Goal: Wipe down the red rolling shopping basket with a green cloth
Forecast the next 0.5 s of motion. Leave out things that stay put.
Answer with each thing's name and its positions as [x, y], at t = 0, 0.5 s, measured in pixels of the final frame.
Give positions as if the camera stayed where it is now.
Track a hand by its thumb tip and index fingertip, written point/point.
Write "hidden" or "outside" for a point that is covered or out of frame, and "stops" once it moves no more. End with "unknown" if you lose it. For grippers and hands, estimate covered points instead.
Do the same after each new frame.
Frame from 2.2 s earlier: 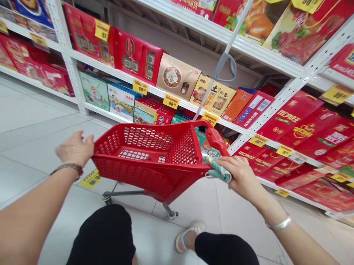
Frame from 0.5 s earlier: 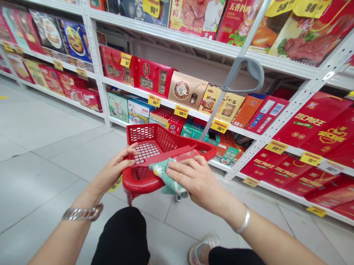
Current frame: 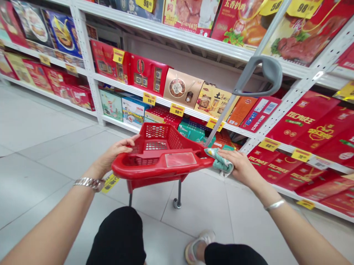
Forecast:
green patterned cloth: [220, 161] [209, 170]
left hand: [138, 150]/[133, 148] [140, 145]/[142, 140]
right hand: [223, 162]/[213, 155] [213, 171]/[203, 164]

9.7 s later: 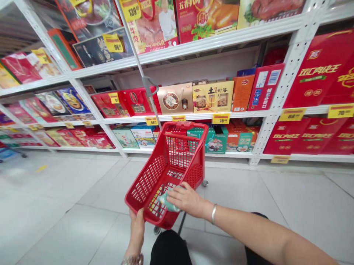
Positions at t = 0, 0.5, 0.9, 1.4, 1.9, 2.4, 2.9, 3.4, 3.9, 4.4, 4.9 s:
red rolling shopping basket: hidden [169, 178] [169, 177] [162, 186] [160, 186] [167, 181] [173, 177] [171, 180] [174, 178] [173, 176] [176, 175]
green patterned cloth: [168, 202] [204, 146] [181, 171] [189, 169] [206, 135] [166, 194] [180, 186] [207, 142] [212, 130] [178, 194] [203, 146]
right hand: [173, 202]/[167, 200] [210, 147]/[202, 146] [185, 172]/[177, 170] [192, 170]/[185, 169] [206, 140]/[202, 135] [170, 193]/[161, 190] [185, 187]/[177, 185] [211, 141]/[203, 140] [216, 131]/[209, 127] [183, 192]/[175, 193] [208, 148]/[199, 145]

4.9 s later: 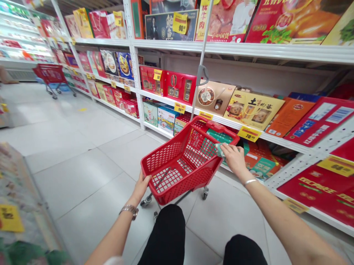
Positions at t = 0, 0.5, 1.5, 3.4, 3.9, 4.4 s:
red rolling shopping basket: [184, 163] [192, 159] [205, 158] [191, 157] [179, 160] [171, 161]
green patterned cloth: [220, 150] [169, 189] [186, 192] [170, 190] [201, 162] [220, 154]
left hand: [151, 174]/[147, 165] [160, 173]/[155, 164] [175, 167]/[172, 164] [170, 172]/[164, 169] [151, 168]/[150, 164] unknown
right hand: [225, 154]/[217, 147] [175, 191]/[166, 185] [194, 200]/[185, 189] [173, 192]/[172, 189] [203, 163]/[199, 162] [224, 157]/[217, 152]

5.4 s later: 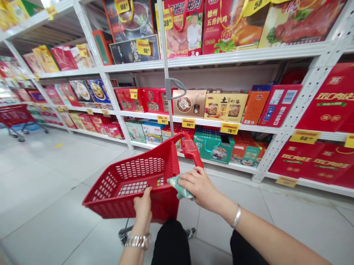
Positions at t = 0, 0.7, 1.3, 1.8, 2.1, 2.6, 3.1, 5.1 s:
red rolling shopping basket: [144, 184] [152, 178] [155, 182] [155, 185] [160, 186] [170, 182] [178, 177] hidden
green patterned cloth: [181, 187] [190, 172] [200, 150] [200, 159] [186, 211] [219, 160] [157, 245] [212, 188]
left hand: [148, 186]/[144, 190] [137, 185]/[137, 188] [128, 187]/[130, 189] [135, 189]/[137, 191] [138, 188]/[140, 190] [145, 180]/[146, 181] [159, 192]/[158, 186] unknown
right hand: [188, 190]/[176, 185] [197, 174]/[185, 172] [206, 151]/[196, 148] [206, 160]/[195, 153] [200, 208]/[178, 203] [232, 167]/[214, 156] [165, 240]/[153, 233] [225, 191]/[206, 177]

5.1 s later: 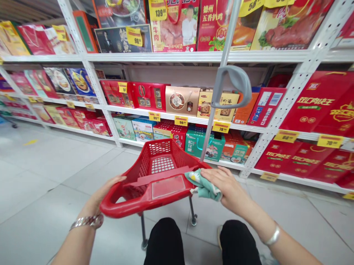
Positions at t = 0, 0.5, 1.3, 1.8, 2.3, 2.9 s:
red rolling shopping basket: hidden [162, 171] [157, 178] [166, 175] [171, 179] [177, 176]
green patterned cloth: [204, 185] [204, 182] [188, 200] [170, 192] [211, 170] [181, 185]
right hand: [216, 187]/[198, 175] [210, 183]/[198, 174] [192, 202]/[182, 187] [176, 199]/[166, 185] [220, 176]/[209, 166] [189, 190]/[180, 175]

